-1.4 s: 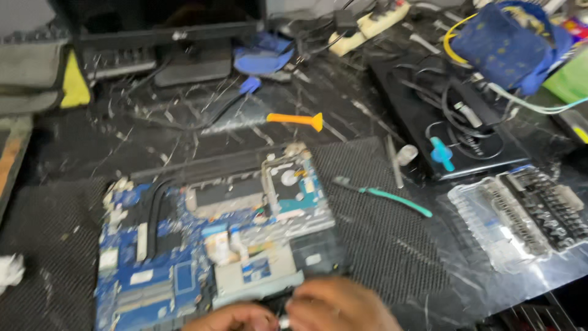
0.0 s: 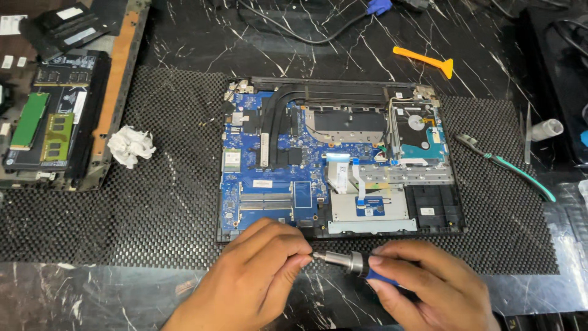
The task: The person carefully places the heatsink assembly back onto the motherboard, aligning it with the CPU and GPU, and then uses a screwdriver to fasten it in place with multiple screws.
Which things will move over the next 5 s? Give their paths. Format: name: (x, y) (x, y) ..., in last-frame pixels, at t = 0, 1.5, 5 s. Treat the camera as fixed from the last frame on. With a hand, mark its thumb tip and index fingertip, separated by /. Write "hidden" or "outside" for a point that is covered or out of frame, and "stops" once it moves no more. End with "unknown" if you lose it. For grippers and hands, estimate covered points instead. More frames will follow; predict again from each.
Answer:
grey and blue screwdriver: (369, 268) (371, 266) (292, 93)
left hand: (306, 264)/(309, 260) (307, 262)/(307, 259) (296, 137)/(290, 109)
right hand: (372, 280)/(374, 266) (375, 283)/(372, 268) (270, 106)/(296, 86)

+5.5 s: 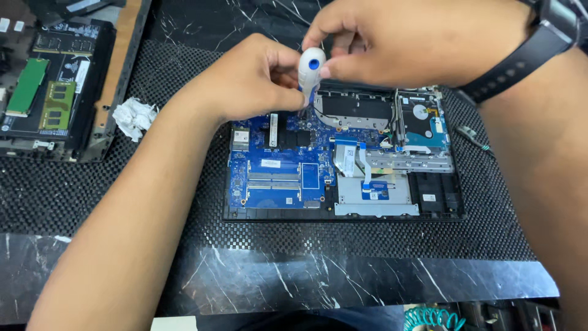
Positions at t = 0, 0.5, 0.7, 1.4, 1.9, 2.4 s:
grey and blue screwdriver: (311, 75) (330, 76) (321, 73) (322, 68) (314, 75) (318, 70)
left hand: (307, 110)/(316, 101) (326, 111)/(339, 91) (329, 107)/(316, 93) (324, 112)/(339, 56) (325, 112)/(317, 94) (321, 108)/(317, 97)
right hand: (320, 79)/(314, 66) (334, 79)/(319, 69) (305, 56)/(342, 62) (319, 74)/(328, 66) (300, 71)/(350, 71) (302, 74)/(352, 69)

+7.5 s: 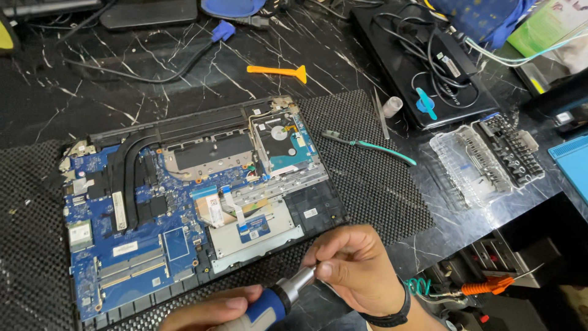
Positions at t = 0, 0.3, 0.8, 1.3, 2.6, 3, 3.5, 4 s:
grey and blue screwdriver: (266, 308) (266, 312) (265, 316) (242, 317) outside outside outside outside
tiny metal screw: hidden (319, 266) (319, 269) (312, 285) hidden hidden hidden hidden
left hand: outside/(240, 313) outside/(240, 321) outside/(239, 322) outside (3, 134)/outside (23, 132)/outside (11, 145)/outside (19, 169)/(6, 108)
right hand: (321, 276)/(324, 261) (320, 279)/(325, 265) (319, 283)/(327, 273) (308, 299)/(316, 286) (107, 155)/(91, 155) (102, 166)/(90, 157) (88, 155)/(78, 147) (111, 195)/(116, 200)

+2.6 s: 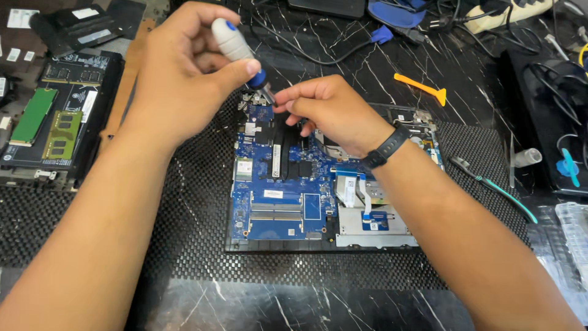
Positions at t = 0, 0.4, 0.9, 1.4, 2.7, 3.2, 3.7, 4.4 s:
grey and blue screwdriver: (244, 60) (246, 61) (252, 62) (252, 79) (241, 57) (256, 64) (255, 71) (269, 78)
left hand: (257, 70)/(239, 28) (259, 72)/(248, 33) (267, 80)/(262, 38) (262, 101)/(279, 51) (253, 75)/(232, 72) (269, 82)/(272, 32) (267, 80)/(276, 41) (305, 111)/(287, 102)
right hand: (291, 112)/(273, 107) (280, 120)/(270, 108) (288, 107)/(282, 98) (274, 146)/(274, 151) (300, 99)/(301, 107) (288, 136)/(284, 129) (295, 116)/(286, 111) (309, 113)/(319, 98)

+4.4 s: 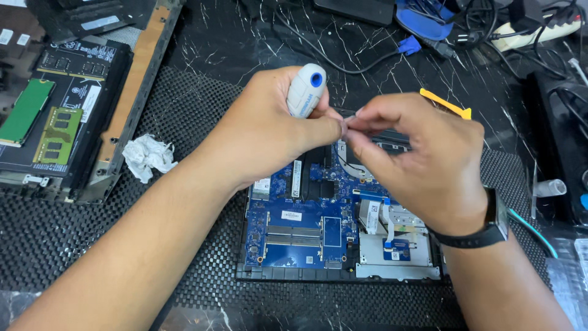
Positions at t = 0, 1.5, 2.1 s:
grey and blue screwdriver: (304, 94) (272, 82) (277, 89)
left hand: (341, 133)/(324, 123) (308, 118)/(285, 111) (291, 124)/(287, 117)
right hand: (345, 135)/(361, 122) (318, 120)/(320, 119) (310, 127)/(311, 124)

